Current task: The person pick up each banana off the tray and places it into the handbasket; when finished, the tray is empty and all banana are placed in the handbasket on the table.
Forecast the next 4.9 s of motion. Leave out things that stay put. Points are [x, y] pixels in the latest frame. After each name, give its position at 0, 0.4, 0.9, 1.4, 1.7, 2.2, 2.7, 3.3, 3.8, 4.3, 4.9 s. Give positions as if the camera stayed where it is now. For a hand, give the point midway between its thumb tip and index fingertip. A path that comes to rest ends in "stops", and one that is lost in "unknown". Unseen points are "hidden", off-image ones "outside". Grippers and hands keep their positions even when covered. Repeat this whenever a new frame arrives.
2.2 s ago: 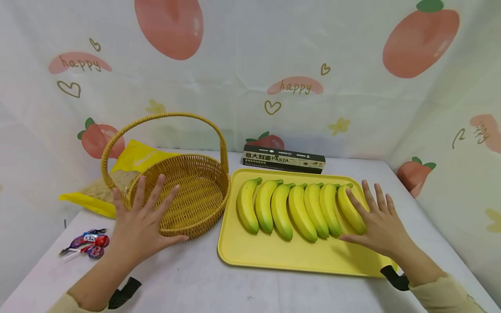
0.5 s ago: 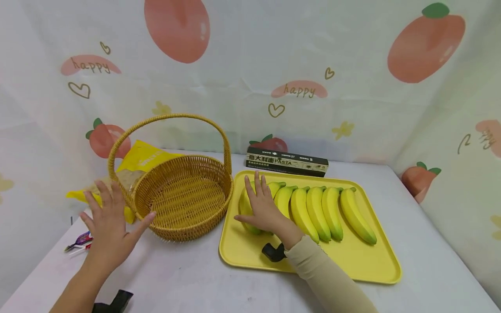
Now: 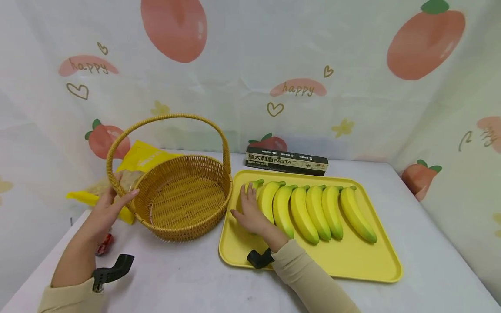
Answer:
yellow banana: [245, 202] [242, 200] [242, 200] [242, 200] [241, 196] [245, 185] [224, 184] [186, 177] [167, 183] [166, 193] [158, 206]
left hand: [124, 179] [141, 197] [143, 200] [139, 209] [138, 211] [138, 212] [140, 211] [146, 209] [147, 207] stops
right hand: [235, 197] [237, 199] [236, 200] [237, 199] [238, 195] [242, 189] [225, 190] [186, 183] [161, 186] [159, 195] [157, 206]

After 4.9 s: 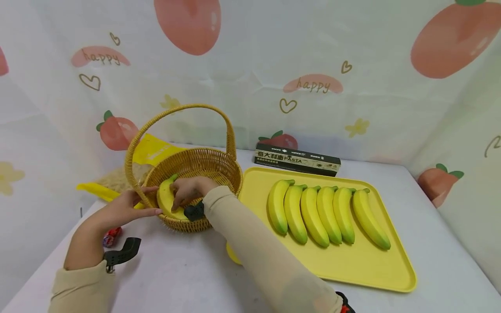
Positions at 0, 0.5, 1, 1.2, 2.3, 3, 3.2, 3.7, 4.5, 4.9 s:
yellow banana: [276, 207] [276, 207] [276, 207] [276, 207] [276, 207] [265, 205] [264, 203] [267, 194] [236, 183] [208, 182]
right hand: [165, 201] [161, 190] [197, 175] [220, 172] [264, 193] [261, 199] [260, 199] [265, 192] [237, 183] [208, 182]

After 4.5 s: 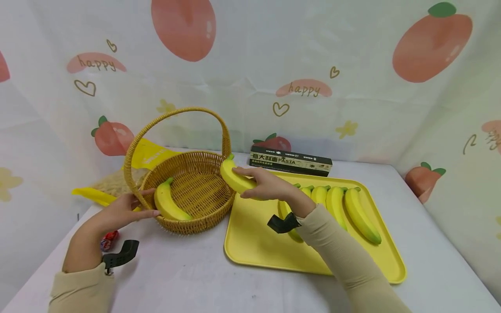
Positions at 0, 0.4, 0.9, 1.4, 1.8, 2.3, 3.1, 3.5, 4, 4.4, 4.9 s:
yellow banana: [235, 180] [207, 181] [185, 187] [182, 191] [181, 199] stops
right hand: [233, 183] [205, 183] [181, 188] [176, 192] [177, 195] [184, 182] [233, 182] [260, 183] [278, 192] [278, 201] [277, 202]

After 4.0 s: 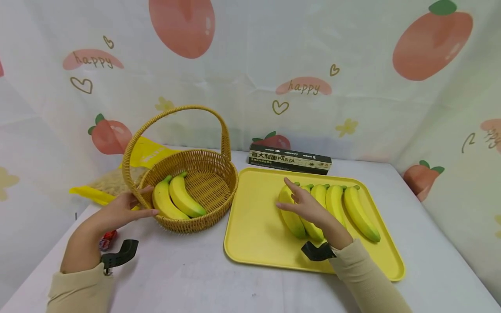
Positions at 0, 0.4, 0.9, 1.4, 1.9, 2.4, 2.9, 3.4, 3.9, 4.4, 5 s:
yellow banana: [288, 215] [284, 210] [278, 208] [272, 206] [275, 192] [254, 178] [220, 173] [198, 176] [193, 185] [194, 189] [197, 191]
right hand: [278, 191] [278, 199] [276, 201] [271, 205] [273, 195] [254, 183] [221, 177] [195, 175] [190, 182] [193, 192] [200, 174]

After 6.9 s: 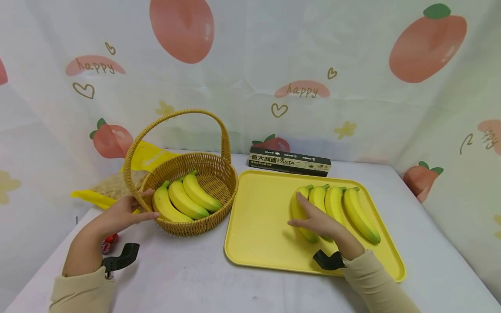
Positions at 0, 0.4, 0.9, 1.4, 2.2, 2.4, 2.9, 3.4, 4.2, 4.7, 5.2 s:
yellow banana: [298, 212] [287, 205] [286, 204] [284, 200] [244, 188] [234, 186] [196, 188] [174, 193] [159, 205] stops
right hand: [292, 207] [292, 210] [288, 210] [287, 207] [248, 196] [238, 195] [201, 190] [172, 196] [158, 204] [158, 198] [174, 198]

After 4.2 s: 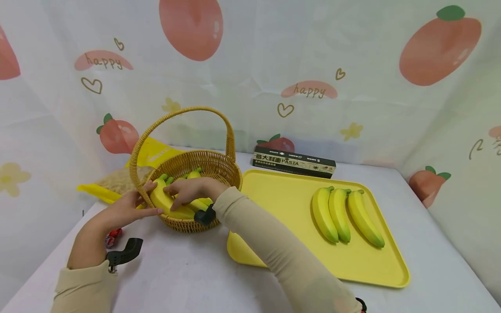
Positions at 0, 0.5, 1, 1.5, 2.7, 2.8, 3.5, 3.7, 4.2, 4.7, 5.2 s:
yellow banana: [322, 215] [322, 215] [322, 215] [322, 215] [322, 215] [322, 215] [316, 211] [311, 206] [307, 204] [304, 201] [295, 198]
right hand: [162, 200] [162, 195] [179, 195] [216, 189] [297, 203] [304, 202] [313, 207] [311, 209] [307, 210] [302, 207] [292, 204]

